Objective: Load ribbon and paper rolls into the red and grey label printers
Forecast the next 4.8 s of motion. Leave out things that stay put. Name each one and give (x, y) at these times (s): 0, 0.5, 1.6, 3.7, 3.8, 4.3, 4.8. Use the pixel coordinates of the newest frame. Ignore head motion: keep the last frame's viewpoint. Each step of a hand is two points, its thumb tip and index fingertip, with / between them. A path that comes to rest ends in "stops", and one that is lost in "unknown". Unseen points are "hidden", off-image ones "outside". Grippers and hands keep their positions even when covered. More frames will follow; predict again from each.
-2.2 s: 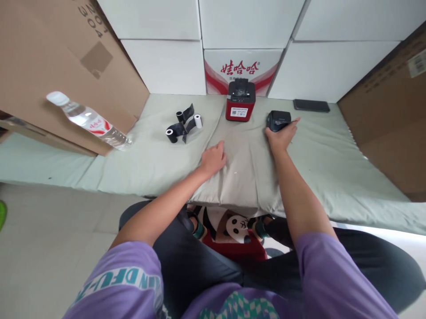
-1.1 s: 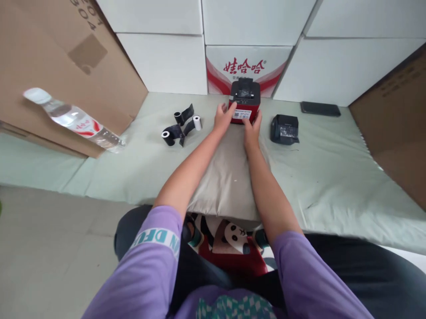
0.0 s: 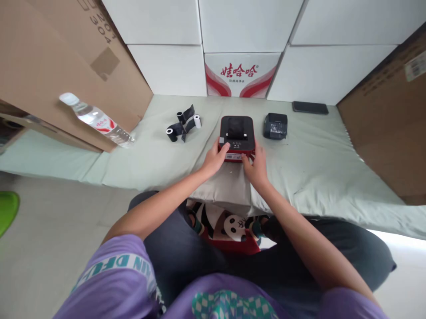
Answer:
black ribbon roll with white core: hidden hidden hidden (238, 126) (237, 126) (172, 115) (153, 131)
left hand: (227, 144)/(227, 139) (219, 137)/(225, 138) (219, 140)/(218, 139) (223, 134)/(227, 129) (224, 134)/(227, 130) (174, 118)/(165, 110) (152, 135)/(154, 124)
right hand: (242, 155)/(250, 138) (242, 163)/(248, 141) (242, 163)/(244, 146) stops

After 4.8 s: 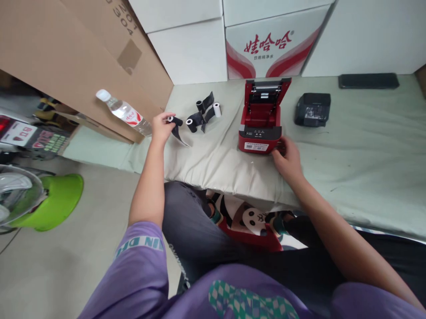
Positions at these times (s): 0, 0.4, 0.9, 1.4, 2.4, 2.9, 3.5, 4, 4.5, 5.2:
black ribbon roll with white core: (193, 122) (193, 122) (192, 121) (177, 107) (261, 120) (261, 122) hidden hidden hidden hidden
left hand: (173, 126)/(175, 115) (181, 123)/(182, 118) (191, 124)/(190, 121) (172, 94)/(169, 95) (258, 123)/(264, 122) (269, 128)/(263, 129) (253, 124)/(255, 127) (251, 123)/(256, 122) (244, 129)/(253, 112) (252, 147)/(248, 114)
right hand: (273, 151)/(272, 138) (273, 151)/(271, 139) (272, 151)/(271, 138) (272, 151)/(272, 138) (271, 151)/(270, 139) (282, 118)/(285, 109) (288, 101)/(275, 101) (271, 108)/(271, 98) (266, 116)/(268, 100) (260, 143)/(271, 114)

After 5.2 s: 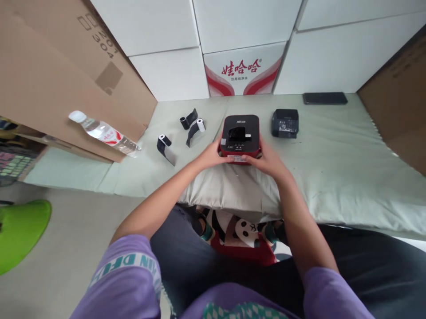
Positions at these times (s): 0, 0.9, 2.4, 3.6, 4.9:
red label printer with black lid: (240, 139) (244, 103) stops
small dark grey label printer: (285, 123) (285, 123) (247, 155) (248, 157) (248, 159)
black ribbon roll with crinkled tail: hidden hidden hidden (248, 152) (250, 137)
left hand: (237, 159)/(230, 129) (241, 125)/(237, 106) (228, 160)/(237, 148) (230, 150)/(240, 137) (248, 142)/(251, 136)
right hand: (243, 157)/(250, 129) (263, 112)/(275, 96) (244, 166)/(257, 145) (249, 166)/(257, 146) (249, 164)/(256, 146)

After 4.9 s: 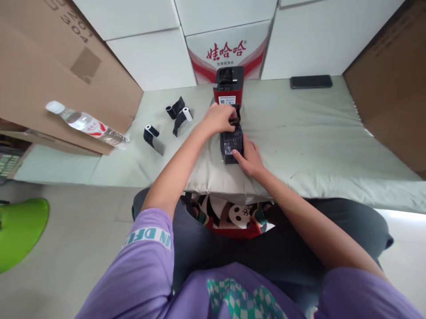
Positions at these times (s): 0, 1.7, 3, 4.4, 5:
thin black ribbon roll: (173, 110) (167, 99) hidden hidden hidden
black ribbon roll with crinkled tail: (234, 123) (165, 129) stops
left hand: (232, 129)/(235, 122) (172, 101)/(167, 100) unknown

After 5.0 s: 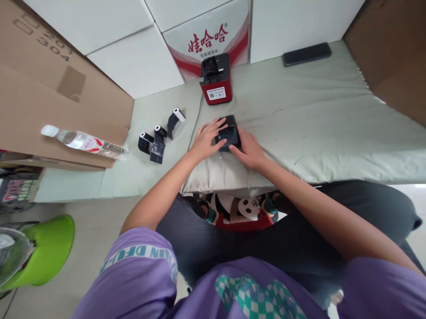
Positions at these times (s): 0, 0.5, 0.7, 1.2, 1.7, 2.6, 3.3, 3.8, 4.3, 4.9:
red label printer with black lid: (216, 80) (216, 80) (216, 80) (216, 80) (216, 80) (216, 80) (216, 80) (218, 80) (213, 115) (216, 125)
small dark grey label printer: (229, 134) (228, 133) (229, 133) (228, 132) (229, 133) (238, 119) (258, 85) stops
left hand: (227, 140)/(229, 127) (226, 139)/(225, 118) (225, 140)/(224, 119) (223, 140)/(225, 120) (219, 143)/(218, 127) (216, 153)/(218, 142) (212, 142)/(212, 129) (207, 78)/(213, 77) (201, 124)/(207, 114) (200, 129)/(210, 123)
right hand: (229, 147)/(234, 126) (229, 147)/(235, 125) (228, 143)/(230, 119) (227, 142)/(229, 120) (225, 145)/(236, 117) (229, 131)/(254, 100) (245, 83)/(270, 45) (219, 71)/(223, 69) (227, 119)/(224, 101) (229, 130)/(230, 115)

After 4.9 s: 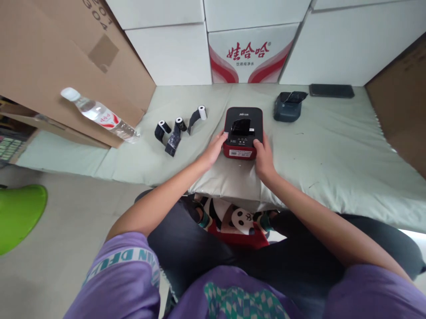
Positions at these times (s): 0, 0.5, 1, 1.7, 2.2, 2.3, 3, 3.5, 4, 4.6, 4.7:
black ribbon roll with white core: hidden hidden (243, 128) (246, 124) (235, 117) (198, 92) (176, 113) stops
black ribbon roll with white core: (163, 129) (163, 129) (163, 129) (163, 129) (163, 129) (163, 129) (163, 129) (163, 129) (172, 71) (244, 121) (243, 123)
left hand: (227, 133)/(234, 129) (227, 135)/(232, 130) (228, 134)/(232, 129) (237, 130)/(239, 129) (234, 123)/(238, 114) (202, 95)/(199, 88) (179, 115)/(177, 106) (169, 116)/(165, 107) (173, 84)/(167, 68) (238, 126)/(247, 120) (236, 126)/(245, 124)
right hand: (255, 141)/(256, 126) (264, 142)/(264, 127) unknown

